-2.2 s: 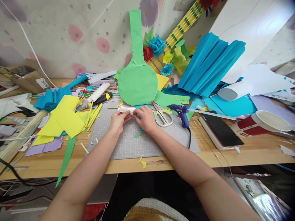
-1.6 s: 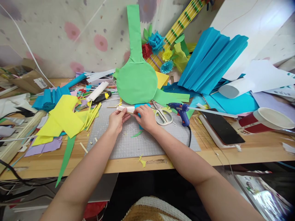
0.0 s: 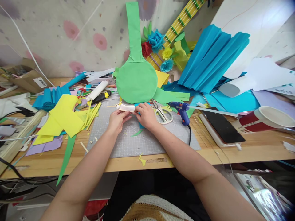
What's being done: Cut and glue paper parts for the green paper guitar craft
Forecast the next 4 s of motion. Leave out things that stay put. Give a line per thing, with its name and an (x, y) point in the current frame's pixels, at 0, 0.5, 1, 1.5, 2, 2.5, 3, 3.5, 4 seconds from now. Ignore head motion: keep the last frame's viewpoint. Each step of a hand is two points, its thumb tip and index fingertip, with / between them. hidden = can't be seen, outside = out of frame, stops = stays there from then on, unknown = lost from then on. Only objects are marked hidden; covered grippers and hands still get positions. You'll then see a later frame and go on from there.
right hand: (134, 112)/(135, 113) (134, 113)/(134, 113) (135, 114)/(134, 113) (135, 108)/(137, 107) (133, 112)/(139, 108) stops

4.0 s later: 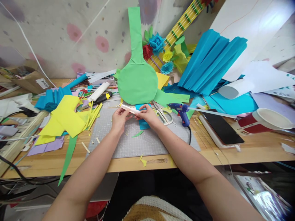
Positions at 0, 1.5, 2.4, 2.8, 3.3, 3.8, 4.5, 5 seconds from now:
white folded paper: (130, 109) (129, 109) (130, 109) (129, 109) (119, 106) (121, 109) (127, 108) (125, 109)
blue hot glue gun: (181, 111) (181, 111) (181, 111) (181, 111) (181, 111) (181, 110) (159, 99) (152, 111)
left hand: (130, 109)/(128, 108) (129, 108)/(128, 110) (129, 109)/(128, 109) (127, 109)/(125, 108) (117, 106)/(115, 105) (119, 106)/(119, 105) (130, 110)/(124, 102) (129, 111)/(129, 108)
right hand: (134, 113)/(141, 109) (136, 113)/(141, 108) (135, 114)/(142, 108) (139, 110)/(143, 108) (152, 115)/(157, 117) (179, 114)/(188, 116) (157, 102)/(155, 106) (150, 117)/(151, 115)

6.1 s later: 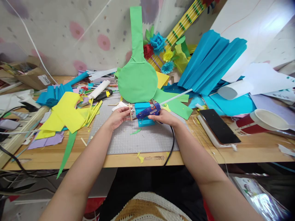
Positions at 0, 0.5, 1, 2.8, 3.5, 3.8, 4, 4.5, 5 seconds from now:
white folded paper: (120, 107) (120, 107) (120, 107) (121, 107) (126, 110) (126, 112) (126, 113) (125, 113) (126, 111)
blue hot glue gun: (149, 112) (150, 111) (151, 110) (154, 105) (175, 103) stops
thin cream stick: (130, 112) (132, 113) (133, 115) (134, 118) (127, 107) (126, 106) (124, 105) (125, 107) (127, 109)
left hand: (132, 111)/(133, 108) (133, 112)/(134, 110) (134, 114)/(135, 111) (136, 116)/(138, 114) (128, 105)/(128, 103) (127, 106)/(127, 104) (122, 103)/(122, 101) (125, 105)/(125, 103) (127, 108)/(128, 105)
right hand: (148, 117)/(151, 118) (148, 116)/(147, 114) (149, 115)/(147, 112) (151, 108)/(153, 110) (169, 106)/(173, 108) (171, 109)/(181, 108) (169, 118)/(180, 118) (129, 108)/(130, 109) (130, 113)/(131, 115)

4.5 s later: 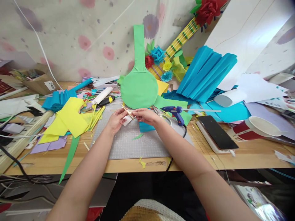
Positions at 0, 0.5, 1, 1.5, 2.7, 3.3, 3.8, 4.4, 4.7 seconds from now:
white folded paper: (127, 118) (128, 116) (124, 117) (130, 116) (130, 109) stops
thin cream stick: (128, 112) (130, 115) (137, 110) (136, 107) (133, 114) (133, 116) (133, 116) hidden hidden
left hand: (128, 111)/(127, 109) (130, 114)/(130, 111) (119, 109)/(117, 111) (128, 115)/(119, 108) (133, 113)/(132, 111) (134, 113)/(134, 113) (134, 115)/(135, 114) stops
right hand: (131, 114)/(132, 114) (133, 118)/(133, 120) (138, 114)/(139, 116) (138, 112)/(139, 115) (135, 118)/(136, 119) stops

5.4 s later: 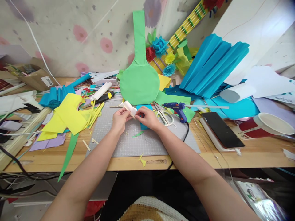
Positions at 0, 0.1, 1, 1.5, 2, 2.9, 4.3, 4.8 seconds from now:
right hand: (136, 116)/(136, 116) (135, 117)/(136, 117) (135, 117)/(136, 117) (136, 115)/(137, 115) (133, 116)/(131, 113) (140, 112)/(137, 110) (135, 110)/(138, 110) (138, 109)/(141, 107)

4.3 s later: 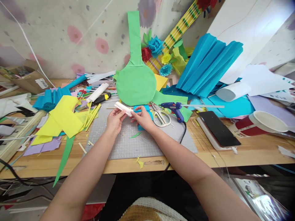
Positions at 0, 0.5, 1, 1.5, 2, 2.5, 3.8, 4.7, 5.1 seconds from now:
blue hot glue gun: (174, 109) (174, 109) (174, 109) (174, 109) (174, 109) (174, 109) (173, 107) (150, 112) (150, 112)
left hand: (126, 110)/(122, 108) (128, 111)/(124, 109) (129, 111)/(125, 109) (129, 111)/(123, 110) (129, 110)/(123, 109) (128, 110)/(126, 109) (129, 109)/(128, 108) stops
right hand: (132, 111)/(135, 111) (134, 110)/(138, 108) (135, 109)/(139, 108) (134, 110)/(137, 108) (131, 113)/(137, 108) (133, 113)/(139, 108) (169, 110)/(173, 111) (149, 117)/(149, 115) (148, 117)/(149, 115)

